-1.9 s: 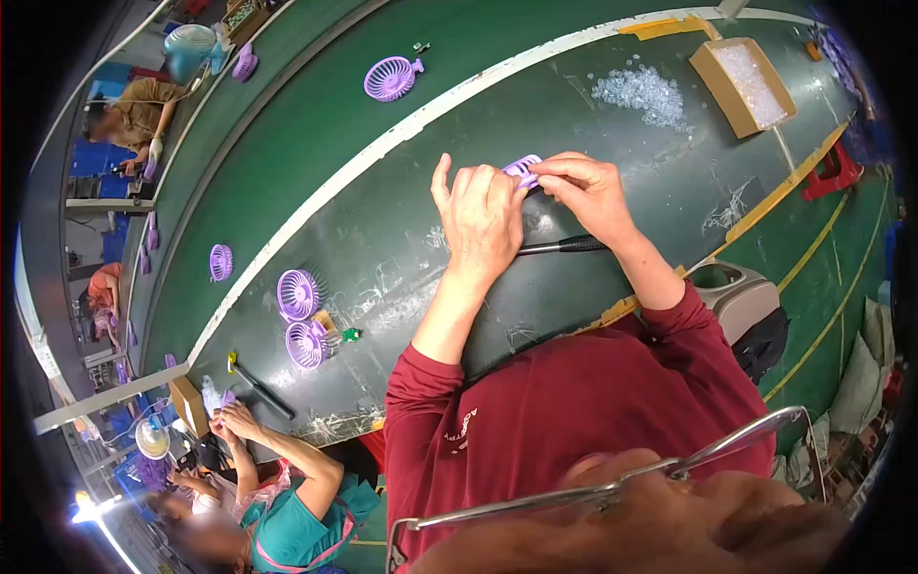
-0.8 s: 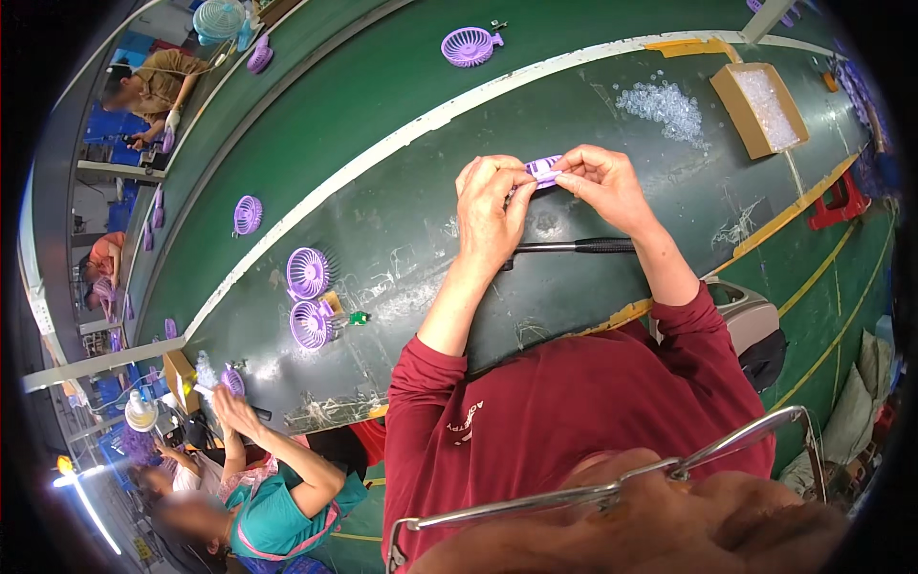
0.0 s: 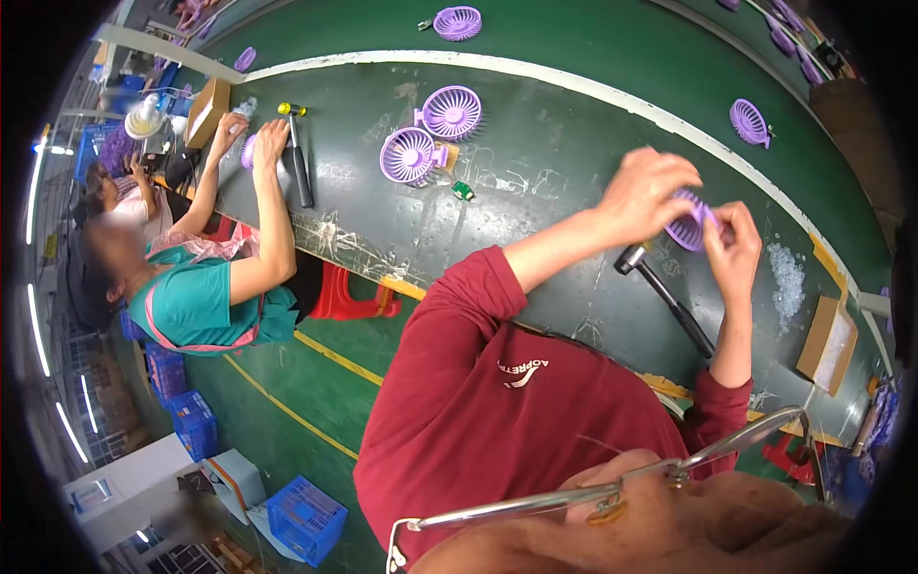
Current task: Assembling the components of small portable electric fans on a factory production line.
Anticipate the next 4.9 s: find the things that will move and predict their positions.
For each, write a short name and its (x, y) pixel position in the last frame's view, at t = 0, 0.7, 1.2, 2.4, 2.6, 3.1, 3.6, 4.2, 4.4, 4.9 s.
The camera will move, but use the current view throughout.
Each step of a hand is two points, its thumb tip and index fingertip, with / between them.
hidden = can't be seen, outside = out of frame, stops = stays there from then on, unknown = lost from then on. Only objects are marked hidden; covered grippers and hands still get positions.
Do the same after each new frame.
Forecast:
purple fan head with circuit board: (688, 220) (798, 174) stops
purple fan head with circuit board: (450, 112) (469, 125) (616, 216) (602, 180) (616, 175) (623, 178) (612, 160) (617, 197) (611, 196) (677, 200)
black-handled mallet with yellow tip: (666, 297) (668, 300) (706, 300) (711, 305) (711, 305) (711, 305) (708, 310) (665, 266) (670, 251) (662, 307)
left hand: (686, 206)/(689, 186) (476, 95)/(468, 93) (610, 180)/(601, 175) (590, 220)/(597, 224) (608, 214)/(615, 220) (602, 211)/(608, 218) (579, 191)/(580, 184) (590, 235)/(591, 231) (587, 236)/(586, 232) (644, 200)/(648, 192)
right hand: (707, 217)/(712, 216) (632, 286)/(642, 248) (681, 270)/(697, 241) (610, 238)/(631, 213) (609, 238)/(626, 223) (630, 228)/(632, 224) (673, 262)/(689, 245) (655, 265)/(657, 250) (656, 256)/(658, 231) (678, 304)/(684, 294)

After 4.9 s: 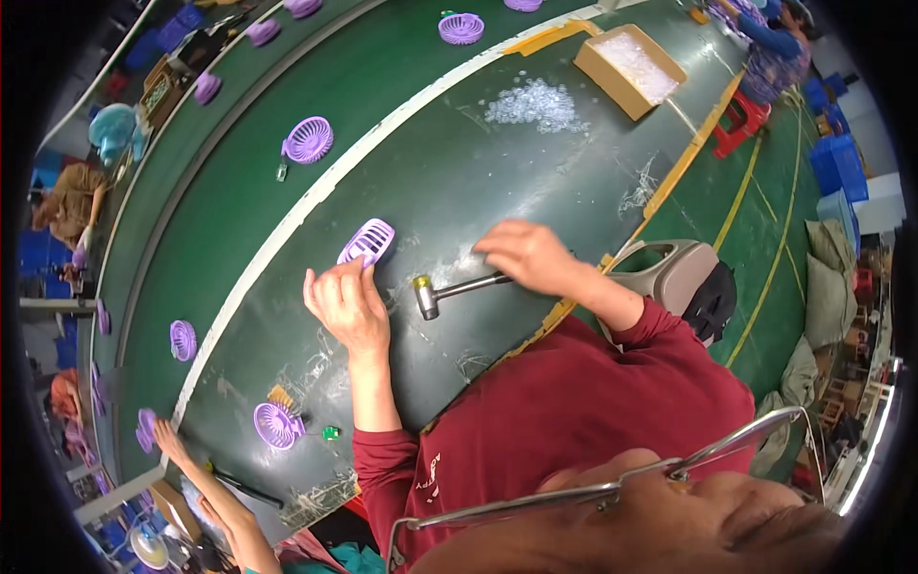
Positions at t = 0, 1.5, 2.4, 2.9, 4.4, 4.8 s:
purple fan head with circuit board: (367, 244) (426, 220) (427, 215) (429, 216) (430, 226) (410, 237)
left hand: (366, 264)/(359, 260) (427, 235)/(421, 235) (432, 230)/(426, 230) (433, 231)/(428, 231) (445, 240)/(439, 227) (427, 241)/(420, 212)
right hand: (488, 259)/(481, 247) (446, 234)/(433, 224) (446, 219)/(437, 214) (449, 216)/(436, 209) (457, 230)/(450, 225) (436, 233)/(424, 228)

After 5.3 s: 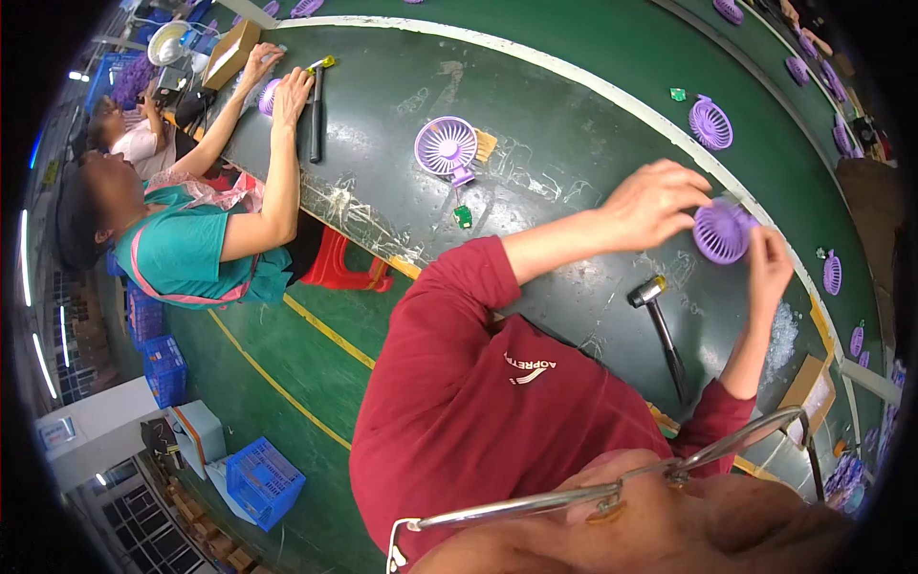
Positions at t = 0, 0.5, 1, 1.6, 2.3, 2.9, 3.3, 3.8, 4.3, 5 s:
purple fan head with circuit board: (721, 231) (787, 211) stops
purple fan head with circuit board: (306, 7) (306, 7) outside (669, 210) (642, 194) (633, 191) (633, 191) (636, 191) (570, 198) (600, 203)
left hand: (688, 225)/(705, 203) (517, 10)/outside (502, 14)/(499, 4) (601, 168)/(617, 175) (580, 208)/(577, 202) (588, 220)/(587, 217) (581, 226)/(586, 220) (581, 227)/(589, 221) (593, 227)/(599, 223) (600, 228)/(603, 230)
right hand: (751, 231)/(748, 228) (621, 318)/(635, 291) (664, 318)/(673, 313) (666, 308)/(676, 300) (606, 211)/(609, 206) (611, 207)/(614, 209) (610, 208)/(613, 210) (612, 208)/(615, 208) (611, 224)/(618, 204) (604, 239)/(607, 220)

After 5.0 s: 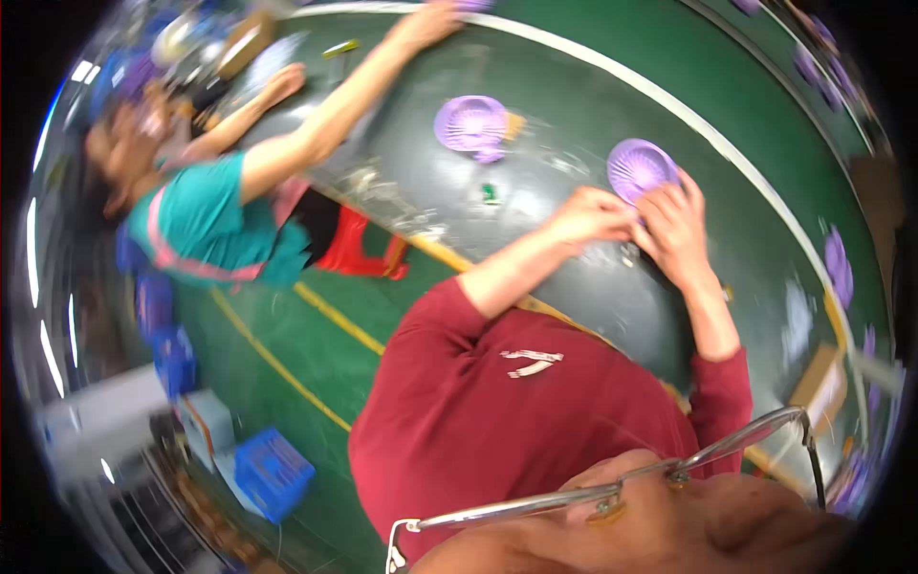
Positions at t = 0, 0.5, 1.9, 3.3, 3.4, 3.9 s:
purple fan head with circuit board: (641, 171) (645, 172) (655, 179) (654, 200) stops
black-handled mallet with yellow tip: (723, 329) (723, 329) (723, 329) (703, 303) (701, 297) (691, 280)
left hand: (628, 212)/(631, 216) (630, 204)/(642, 208) (638, 217)/(647, 216) (627, 234)/(626, 229) stops
right hand: (633, 223)/(637, 203) (642, 235)/(664, 214) (667, 233)/(672, 230) (690, 302)/(695, 296) (687, 293)/(691, 287) (675, 274)/(679, 254)

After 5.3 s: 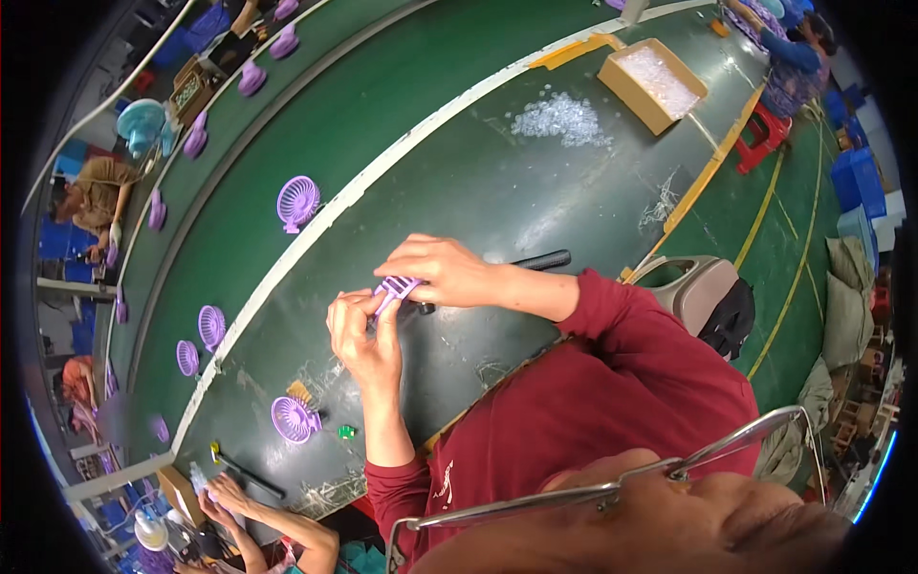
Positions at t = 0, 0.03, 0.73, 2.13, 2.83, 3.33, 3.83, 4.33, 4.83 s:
purple fan head with circuit board: (397, 288) (401, 279) (441, 189) (402, 226) (394, 262) (367, 254) (273, 186) stops
purple fan head with circuit board: (297, 201) (297, 201) (297, 201) (297, 201) (297, 201) (297, 201) (414, 79) (358, 166) (368, 220)
purple fan head with circuit board: (186, 357) (186, 357) (186, 357) (186, 357) (186, 357) (186, 357) (186, 357) (186, 357) (250, 247)
left hand: (391, 299)/(379, 298) (394, 294)/(381, 292) (456, 232)/(442, 225) (465, 233)/(446, 230) (445, 238)/(440, 231) (382, 243)/(370, 230) (392, 268)/(385, 259) (374, 268)/(359, 255) (271, 247)/(263, 242)
right hand: (401, 292)/(383, 274) (405, 286)/(386, 266) (509, 119)/(508, 114) (468, 224)/(461, 221) (469, 223)/(468, 217) (410, 192)/(408, 191) (419, 101)/(403, 83) (391, 185)/(369, 177) (397, 241)/(376, 237)

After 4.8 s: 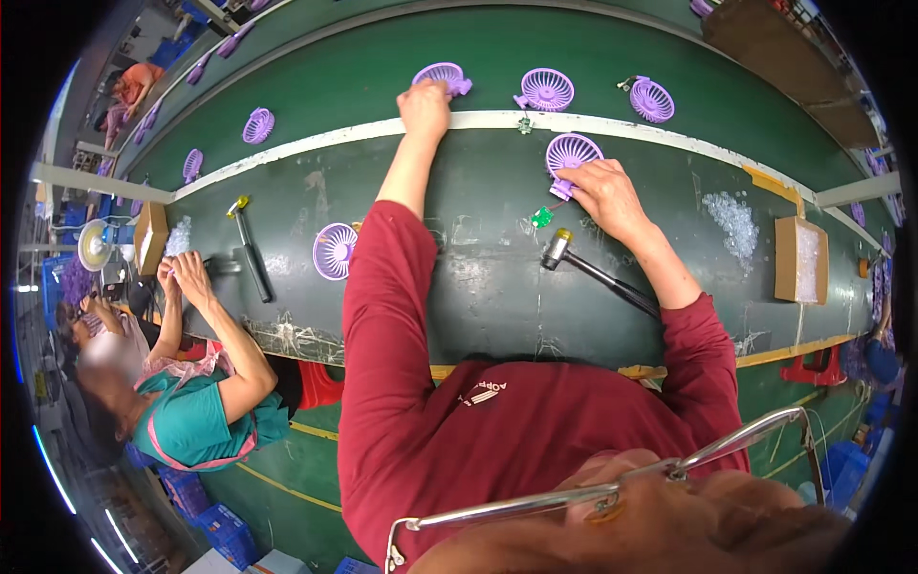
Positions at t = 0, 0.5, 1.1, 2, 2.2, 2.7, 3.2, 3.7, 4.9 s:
purple fan head with circuit board: (574, 158) (561, 181) (561, 174) (555, 178) (562, 178) (560, 181) (545, 180) (525, 175) (537, 203)
purple fan head with circuit board: (440, 80) (382, 177) stops
black-handled mallet with yellow tip: (602, 277) (602, 273) (613, 277) (613, 277) (613, 277) (613, 277) (613, 277) (613, 277) (630, 284)
left hand: (445, 97)/(442, 87) (443, 200)/(430, 183) (546, 223)/(541, 216) (546, 233)/(547, 223) (545, 234)/(547, 221) (540, 234)/(543, 222) (539, 222)/(539, 224) (533, 219)/(543, 214) (519, 232)/(521, 225)
right hand: (570, 192)/(560, 175) (581, 268)/(573, 231) (553, 201)/(552, 189) (553, 196)/(553, 192) (562, 218)/(557, 201) (555, 228)/(552, 203) (551, 229)/(542, 209) (553, 228)/(552, 194) (622, 286)/(623, 274)

